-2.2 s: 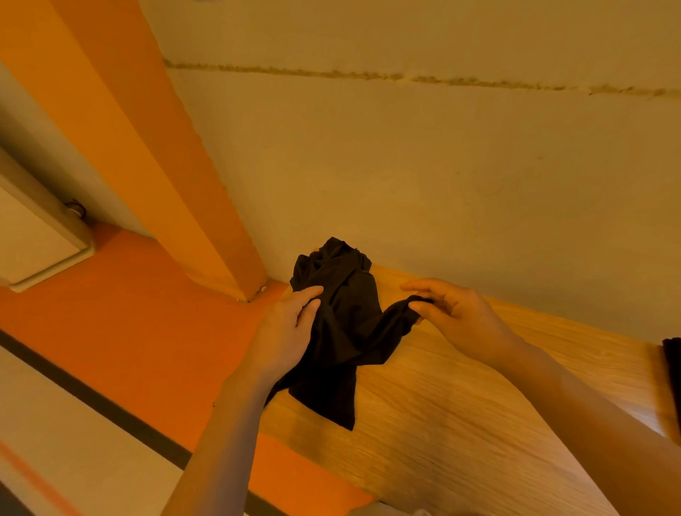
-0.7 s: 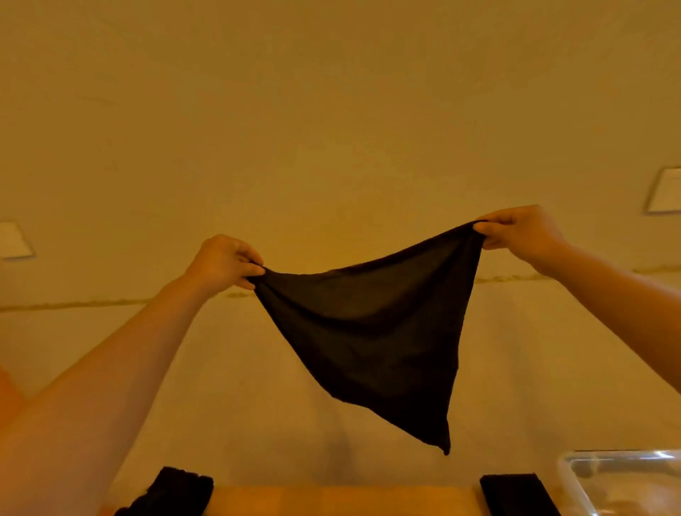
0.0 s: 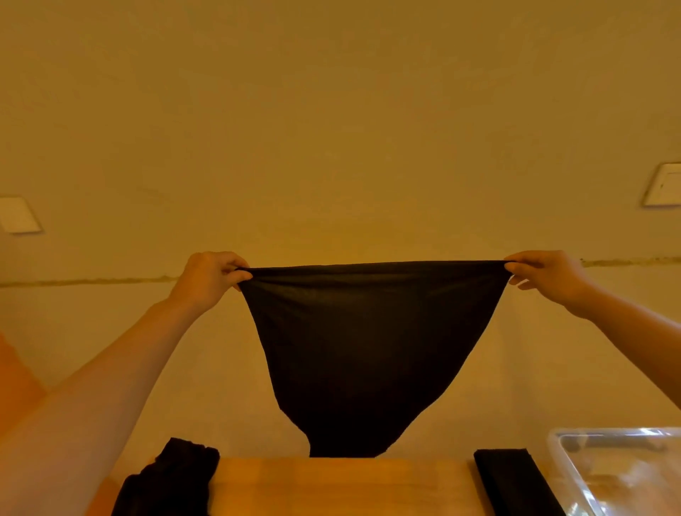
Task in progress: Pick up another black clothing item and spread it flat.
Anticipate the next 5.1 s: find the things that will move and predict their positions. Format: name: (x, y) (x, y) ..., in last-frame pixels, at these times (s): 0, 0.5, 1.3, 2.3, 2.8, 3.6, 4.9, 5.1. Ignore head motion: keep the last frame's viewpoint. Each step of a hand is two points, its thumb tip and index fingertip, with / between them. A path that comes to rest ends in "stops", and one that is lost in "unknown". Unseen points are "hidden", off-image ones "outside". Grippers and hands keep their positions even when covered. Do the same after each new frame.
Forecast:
black sleeveless top: (367, 346) (362, 432) outside outside outside outside outside outside
left hand: (246, 275)/(248, 274) (223, 400)/(226, 396) outside outside outside outside/(324, 488) outside outside
right hand: (511, 265)/(504, 266) (512, 414)/(506, 413) outside outside outside (413, 512)/(415, 478) outside outside

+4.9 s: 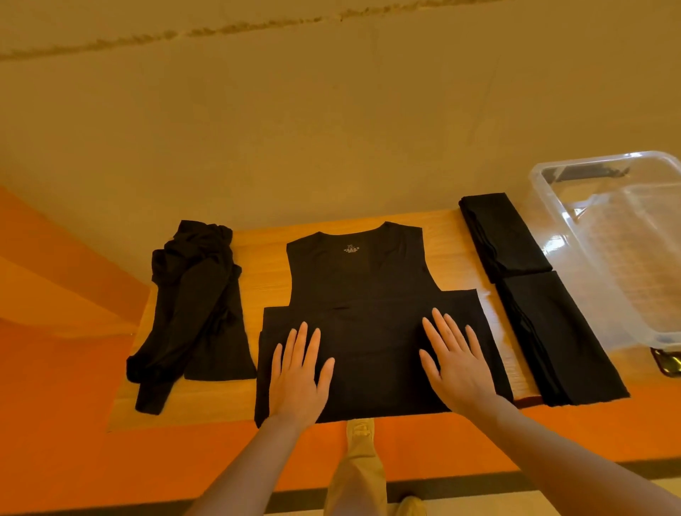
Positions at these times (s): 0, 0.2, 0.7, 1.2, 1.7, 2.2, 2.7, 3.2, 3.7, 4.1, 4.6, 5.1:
black sleeveless top: (372, 330) (369, 330) (369, 330) (369, 330) (375, 332) (373, 328) (365, 283) stops
left hand: (331, 357)/(314, 328) (329, 315)/(317, 288) (329, 254)/(313, 234) (320, 254)/(309, 239) (281, 313)/(283, 301) (275, 303)/(269, 299) (250, 223)/(248, 220) (309, 234)/(298, 220) (326, 239)/(314, 220) (316, 232)/(302, 215) (305, 276)/(291, 258) (360, 331)/(348, 313)
right hand: (423, 349)/(426, 316) (402, 308)/(404, 280) (382, 249)/(393, 227) (401, 251)/(407, 231) (464, 293)/(454, 279) (472, 277)/(470, 272) (473, 196)/(471, 194) (411, 228)/(415, 213) (392, 227)/(399, 210) (402, 226)/(414, 209) (424, 264)/(434, 242) (383, 327)/(388, 304)

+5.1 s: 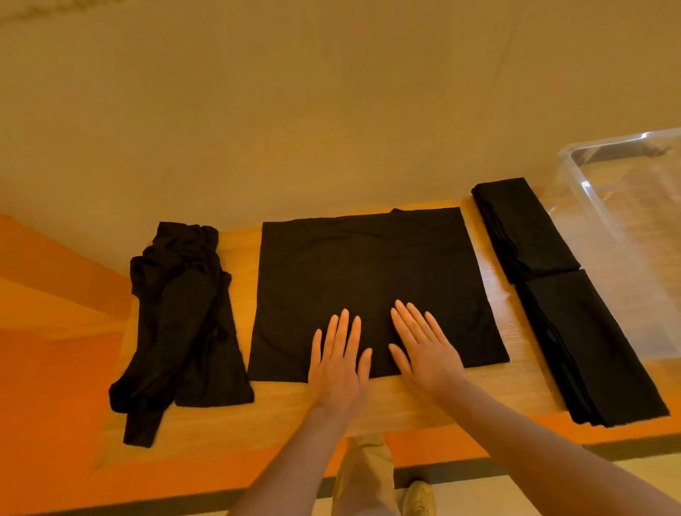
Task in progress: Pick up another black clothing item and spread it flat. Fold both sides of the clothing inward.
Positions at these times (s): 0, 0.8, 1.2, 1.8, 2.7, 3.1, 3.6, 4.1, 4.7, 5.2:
black sleeveless top: (370, 289) (377, 338) (381, 348) (401, 369) (387, 294) (389, 294) (377, 279) (377, 279) (371, 294) (372, 295)
left hand: (366, 345)/(352, 322) (287, 467)/(275, 423) (256, 462)/(263, 442) (249, 455)/(254, 438) (257, 253)/(254, 249) (327, 253)/(327, 249) (370, 281)/(372, 272) (367, 286)/(373, 279) (359, 249)/(361, 250) (383, 251)/(371, 250)
right hand: (392, 341)/(396, 311) (503, 424)/(497, 374) (543, 435)/(507, 391) (556, 424)/(552, 415) (509, 239)/(506, 240) (444, 255)/(438, 254) (379, 287)/(369, 275) (372, 292)/(366, 282) (385, 290)/(379, 281) (388, 285)/(382, 274)

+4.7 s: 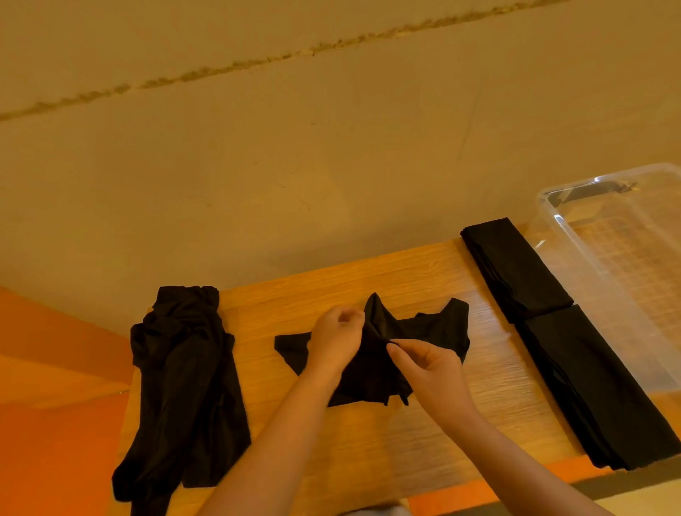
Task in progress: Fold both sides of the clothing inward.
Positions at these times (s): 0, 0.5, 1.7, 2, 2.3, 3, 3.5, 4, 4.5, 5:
black sleeveless top: (378, 351) (378, 350) (371, 201) (351, 225) (334, 212) (360, 323) (389, 393) stops
left hand: (362, 307)/(363, 306) (384, 301)/(372, 301) (247, 115)/(267, 112) (246, 148)/(249, 148) (245, 138)/(239, 145) (315, 390)/(317, 377) (350, 507)/(350, 486) (392, 451)/(375, 412) (383, 470)/(352, 421) (371, 388)/(343, 356)
right hand: (392, 349)/(385, 339) (395, 345)/(387, 333) (483, 117)/(478, 101) (448, 119)/(437, 112) (409, 116)/(402, 113) (439, 364)/(430, 348) (483, 475)/(470, 456) (406, 468)/(386, 426) (442, 456)/(436, 398) (398, 390)/(402, 345)

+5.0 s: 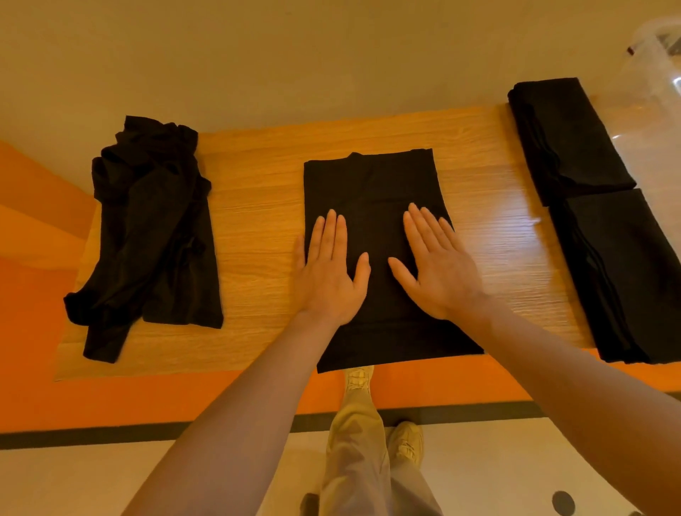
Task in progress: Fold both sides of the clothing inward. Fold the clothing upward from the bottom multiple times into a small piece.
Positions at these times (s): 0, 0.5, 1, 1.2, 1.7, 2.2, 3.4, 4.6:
black sleeveless top: (381, 259) (381, 259) (381, 259) (381, 259) (381, 259) (381, 259) (404, 257) (400, 252)
left hand: (362, 252)/(335, 216) (352, 250)/(315, 216) (363, 179)/(340, 150) (361, 175)/(332, 144) (353, 174)/(332, 145) (370, 372)/(362, 318) (330, 276)/(330, 266) (382, 297)/(358, 251)
right hand: (393, 256)/(408, 212) (411, 250)/(431, 207) (376, 181)/(394, 144) (379, 175)/(412, 138) (410, 168)/(439, 134) (411, 353)/(406, 304) (479, 255)/(473, 246) (424, 291)/(447, 245)

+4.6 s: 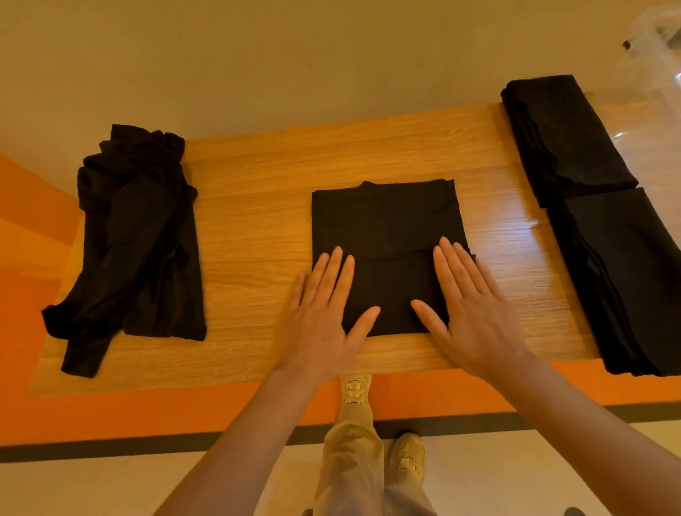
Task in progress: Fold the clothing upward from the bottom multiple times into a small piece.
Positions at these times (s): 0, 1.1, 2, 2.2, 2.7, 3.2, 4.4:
black sleeveless top: (390, 259) (397, 265) (398, 294) (399, 298) (395, 299) (395, 299) (550, 218)
left hand: (371, 306)/(346, 258) (333, 198)/(334, 183) (322, 336)/(334, 325) (326, 344)/(338, 330) (384, 295)/(365, 249) (377, 306)/(363, 261) (500, 171)/(495, 143)
right hand: (416, 299)/(440, 250) (429, 197)/(426, 181) (478, 314)/(454, 276) (477, 330)/(462, 279) (401, 292)/(406, 246) (419, 301)/(424, 259) (596, 268)/(615, 264)

